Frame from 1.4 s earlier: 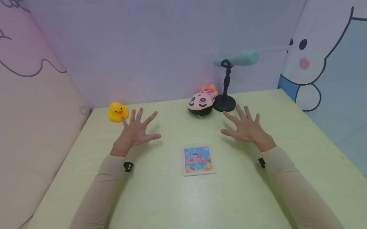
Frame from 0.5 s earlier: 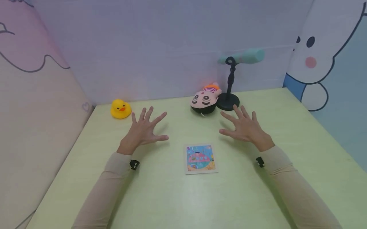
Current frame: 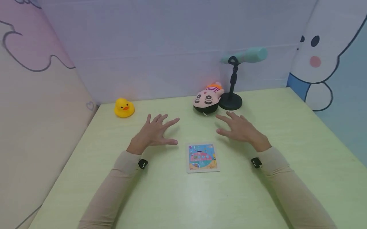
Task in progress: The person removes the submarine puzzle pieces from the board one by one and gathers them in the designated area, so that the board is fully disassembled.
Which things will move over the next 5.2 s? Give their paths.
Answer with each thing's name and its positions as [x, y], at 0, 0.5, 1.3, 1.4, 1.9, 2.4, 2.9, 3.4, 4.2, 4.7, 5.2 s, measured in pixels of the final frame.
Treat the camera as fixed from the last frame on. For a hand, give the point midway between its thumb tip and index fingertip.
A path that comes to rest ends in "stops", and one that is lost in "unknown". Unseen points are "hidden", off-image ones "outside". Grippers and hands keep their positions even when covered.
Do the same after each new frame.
blue and purple corner puzzle piece: [193, 149] [193, 149] [193, 149] [193, 149] [193, 149] [193, 149] [193, 149] [193, 150] [202, 145] [214, 139] [220, 139]
left hand: [177, 130] [185, 142] [191, 152] [191, 152] [192, 151] [191, 152] stops
right hand: [217, 123] [207, 130] [196, 149] [195, 150] [194, 151] [193, 150] [194, 150] [193, 149] [201, 140] [213, 136] [218, 136]

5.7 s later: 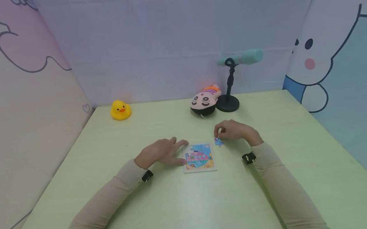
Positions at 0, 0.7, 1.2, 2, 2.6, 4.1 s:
right hand: [216, 137] [201, 145] [199, 149] [198, 150] [196, 150] [196, 146]

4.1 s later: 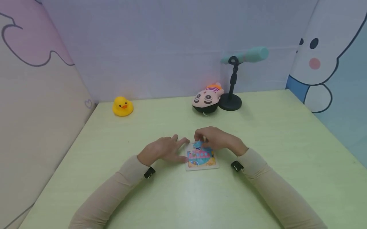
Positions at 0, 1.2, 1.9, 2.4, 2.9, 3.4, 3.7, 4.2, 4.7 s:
blue edge puzzle piece: [198, 144] [229, 138] [234, 138] stops
light blue corner puzzle piece: [208, 147] [208, 147] [208, 147] [208, 147] [208, 147] [206, 147] [206, 147] [207, 147] [217, 140]
right hand: [197, 144] [228, 135] [232, 135] [224, 136] [212, 141] [205, 149] [205, 150] [205, 147] [214, 134]

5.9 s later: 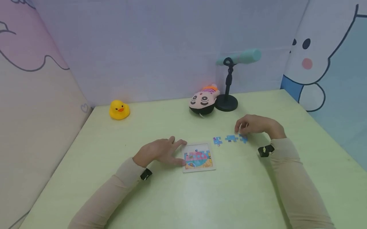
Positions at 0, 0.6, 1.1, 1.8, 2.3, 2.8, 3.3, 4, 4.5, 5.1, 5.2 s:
pink submarine tail puzzle piece: [189, 157] [189, 157] [189, 156] [192, 154] [215, 146] [220, 152] stops
pink submarine center puzzle piece: [198, 156] [198, 156] [198, 156] [198, 156] [198, 156] [198, 156] [198, 155] [199, 153] [225, 147] [234, 149] [234, 149]
right hand: [237, 133] [212, 136] [192, 156] [193, 151] [216, 143] [220, 148] [200, 153] [197, 149] [224, 142] [227, 141] [222, 142]

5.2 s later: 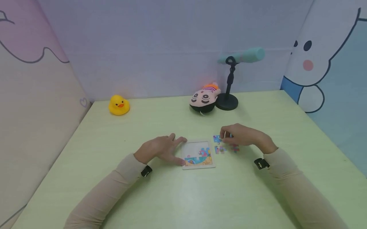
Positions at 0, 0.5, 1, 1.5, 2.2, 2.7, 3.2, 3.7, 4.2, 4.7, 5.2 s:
pink and blue submarine nose puzzle piece: [205, 153] [205, 152] [205, 150] [237, 143] [247, 147] stops
orange and blue corner puzzle piece: [190, 162] [190, 162] [190, 162] [190, 162] [190, 162] [189, 162] [190, 161] [210, 152] [221, 163] stops
right hand: [222, 141] [206, 151] [206, 148] [238, 141] [231, 141] [190, 157] [188, 156] [210, 147] [219, 155] [200, 157] [198, 158]

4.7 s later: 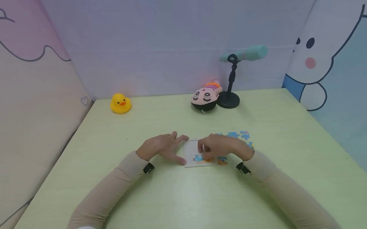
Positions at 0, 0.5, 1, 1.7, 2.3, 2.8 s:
turquoise edge puzzle piece: [199, 158] [200, 158] [226, 148] [239, 160] stops
yellow-orange corner puzzle piece: [209, 160] [209, 160] [209, 160] [209, 160] [209, 159] [247, 153]
right hand: [202, 155] [200, 156] [227, 148] [227, 155] [208, 154] [246, 148]

